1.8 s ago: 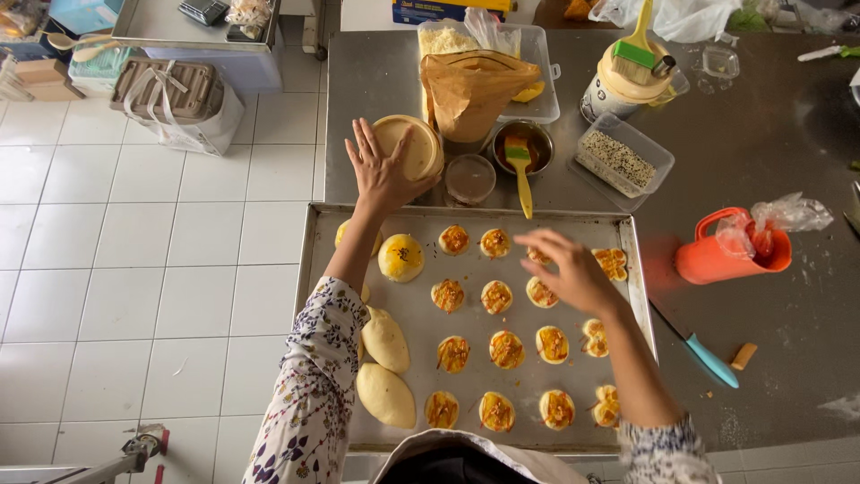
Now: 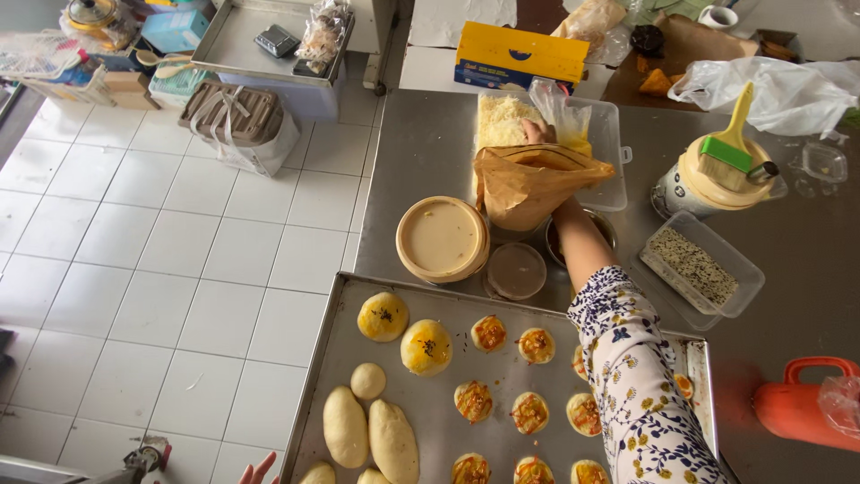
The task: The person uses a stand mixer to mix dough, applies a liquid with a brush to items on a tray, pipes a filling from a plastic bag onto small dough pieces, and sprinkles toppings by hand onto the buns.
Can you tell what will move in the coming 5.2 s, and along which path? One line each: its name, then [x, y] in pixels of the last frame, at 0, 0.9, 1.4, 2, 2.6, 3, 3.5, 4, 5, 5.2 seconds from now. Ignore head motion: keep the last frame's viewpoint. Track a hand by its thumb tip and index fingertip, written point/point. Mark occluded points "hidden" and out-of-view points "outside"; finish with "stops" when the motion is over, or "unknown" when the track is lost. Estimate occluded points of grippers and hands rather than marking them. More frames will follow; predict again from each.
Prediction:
handful of shredded cheese: hidden hidden [619, 164] [503, 445] [457, 418] [422, 412] [429, 417] [443, 416] [462, 416] [439, 419]
left hand: [287, 477]/[244, 455] [306, 477]/[273, 449] [376, 370]/[426, 341] [495, 394]/[519, 392] [453, 389]/[481, 375] [415, 385]/[440, 367] [423, 387]/[450, 372] [437, 386]/[463, 372] [454, 383]/[473, 386] [430, 393]/[458, 381]
right hand: [516, 139]/[518, 119] [534, 124]/[535, 123] [624, 159]/[623, 146] [520, 473]/[498, 445] [510, 378]/[508, 366] [489, 335]/[487, 330] [492, 334]/[493, 327] [541, 341]/[537, 336] [472, 438]/[467, 429] [488, 415]/[483, 407]

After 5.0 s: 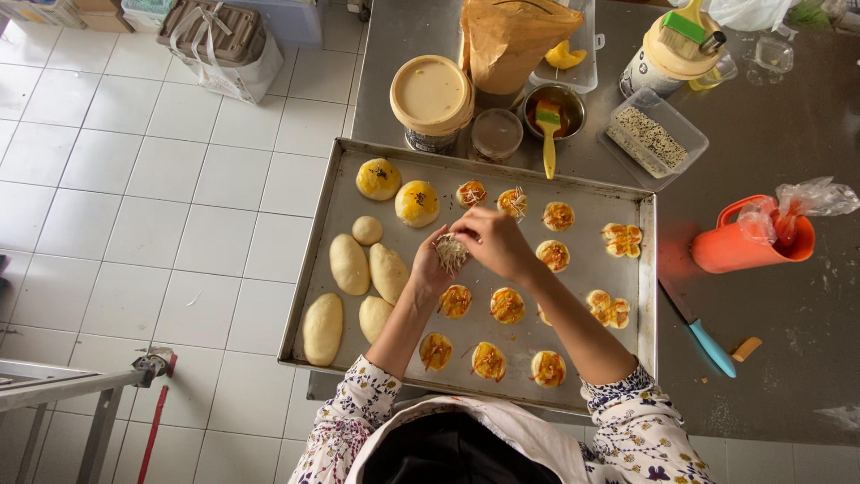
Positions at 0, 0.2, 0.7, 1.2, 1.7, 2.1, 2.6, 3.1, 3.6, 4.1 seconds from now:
handful of shredded cheese: [450, 253] [431, 252] [419, 250] [459, 260] [462, 262] [440, 260] [429, 259] [428, 264] [451, 270] [471, 289]
left hand: [444, 226]/[460, 227] [423, 231]/[446, 221] [408, 228]/[431, 216] [450, 232]/[471, 235] [461, 241]/[485, 236] [436, 237]/[458, 229] [423, 235]/[446, 223] [419, 240]/[443, 230] [446, 245]/[470, 238] [462, 261]/[495, 260]
right hand: [459, 235]/[455, 228] [472, 222]/[468, 216] [473, 231]/[463, 226] [463, 252]/[461, 241] [517, 236]/[517, 230] [508, 251]/[507, 244] [472, 287]/[474, 284] [460, 294]/[460, 289] [518, 300]/[512, 294] [484, 302]/[487, 278]

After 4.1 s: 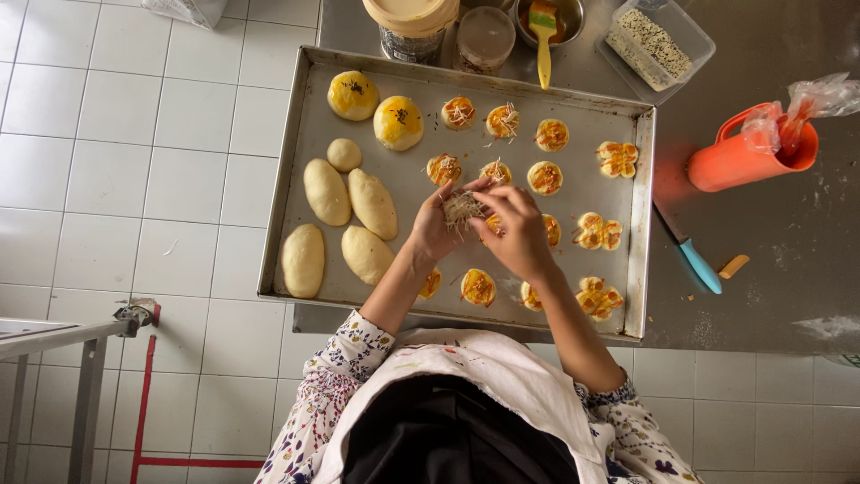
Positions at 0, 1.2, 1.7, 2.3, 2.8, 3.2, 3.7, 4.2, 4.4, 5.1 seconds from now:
handful of shredded cheese: [460, 211] [411, 219] [421, 220] [457, 233] [496, 248] [508, 248] [494, 212] [466, 202] [466, 202] [456, 202]
left hand: [450, 182]/[485, 178] [403, 190]/[434, 184] [413, 190]/[444, 186] [456, 201]/[485, 201] [500, 217]/[530, 224] [495, 212]/[539, 226] [491, 181]/[521, 185] [462, 175]/[491, 173] [461, 174]/[491, 173] [450, 172]/[482, 167]
right hand: [474, 222]/[478, 196] [430, 281]/[428, 269] [478, 289]/[478, 281] [522, 284]/[520, 275] [547, 290]/[551, 283] [516, 262]/[526, 236] [520, 204]/[521, 196] [556, 226]/[556, 223] [558, 227]/[559, 225] [564, 171]/[557, 167]

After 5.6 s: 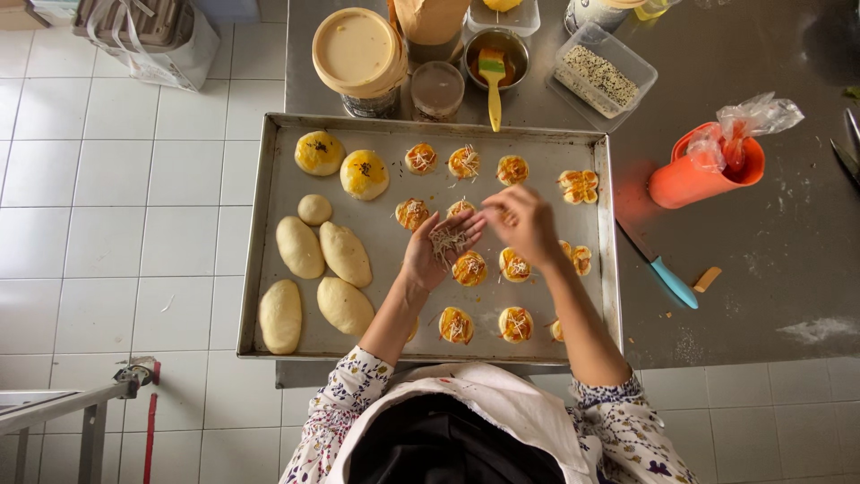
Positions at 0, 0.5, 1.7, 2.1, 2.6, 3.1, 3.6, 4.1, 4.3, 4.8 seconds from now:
handful of shredded cheese: [447, 241] [447, 251] [418, 227] [347, 190] hidden hidden hidden hidden hidden hidden
left hand: [435, 213]/[469, 213] [439, 215]/[473, 219] [411, 206]/[436, 197] [337, 165]/[341, 180] outside outside [335, 218]/[339, 210] [191, 388]/[207, 376] [173, 373]/[188, 362] [198, 287]/[210, 282]
right hand: [483, 208]/[485, 204] [450, 244]/[446, 236] [504, 201]/[503, 199] [499, 210]/[494, 201] [562, 239]/[558, 230] [563, 238]/[570, 228] [466, 108]/[465, 80] outside outside outside

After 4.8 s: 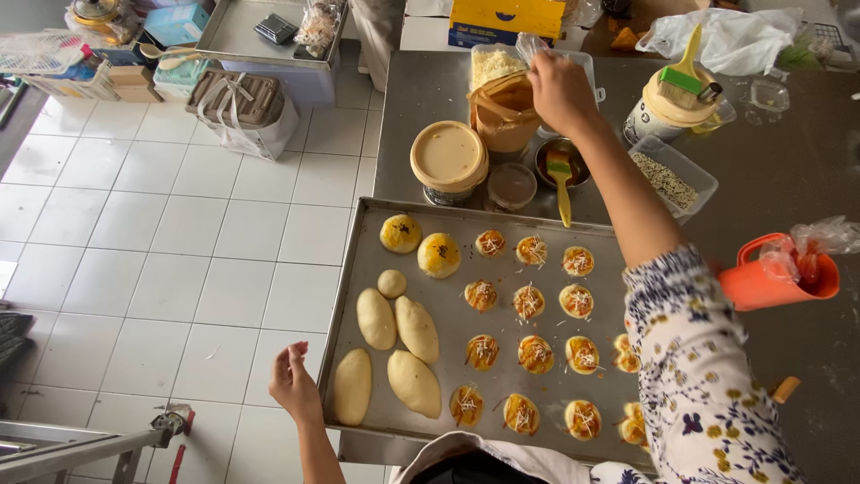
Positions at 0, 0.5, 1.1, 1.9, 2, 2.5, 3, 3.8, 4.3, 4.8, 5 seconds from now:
right hand: [530, 72]/[536, 80] [494, 224]/[500, 222] [548, 222]/[550, 225] [583, 232]/[584, 232] [598, 237]/[599, 239] [608, 246]/[608, 248] [677, 263]/[678, 264] [607, 284]/[607, 284] [548, 291]/[549, 291] [503, 285]/[505, 284] [487, 284]/[490, 281]

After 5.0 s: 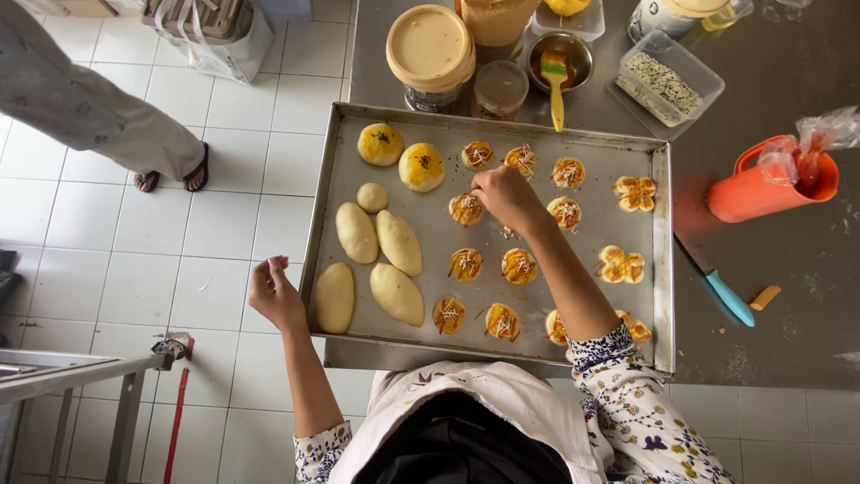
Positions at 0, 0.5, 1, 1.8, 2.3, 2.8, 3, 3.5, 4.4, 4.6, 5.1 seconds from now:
right hand: [470, 191]/[474, 188] [470, 250]/[473, 246] [536, 254]/[537, 253] [591, 256]/[591, 253] [656, 244]/[653, 244] [667, 265]/[665, 267] [674, 319]/[670, 316] [669, 335]/[666, 331] [536, 326]/[534, 320] [521, 324]/[519, 319] [471, 319]/[467, 312]

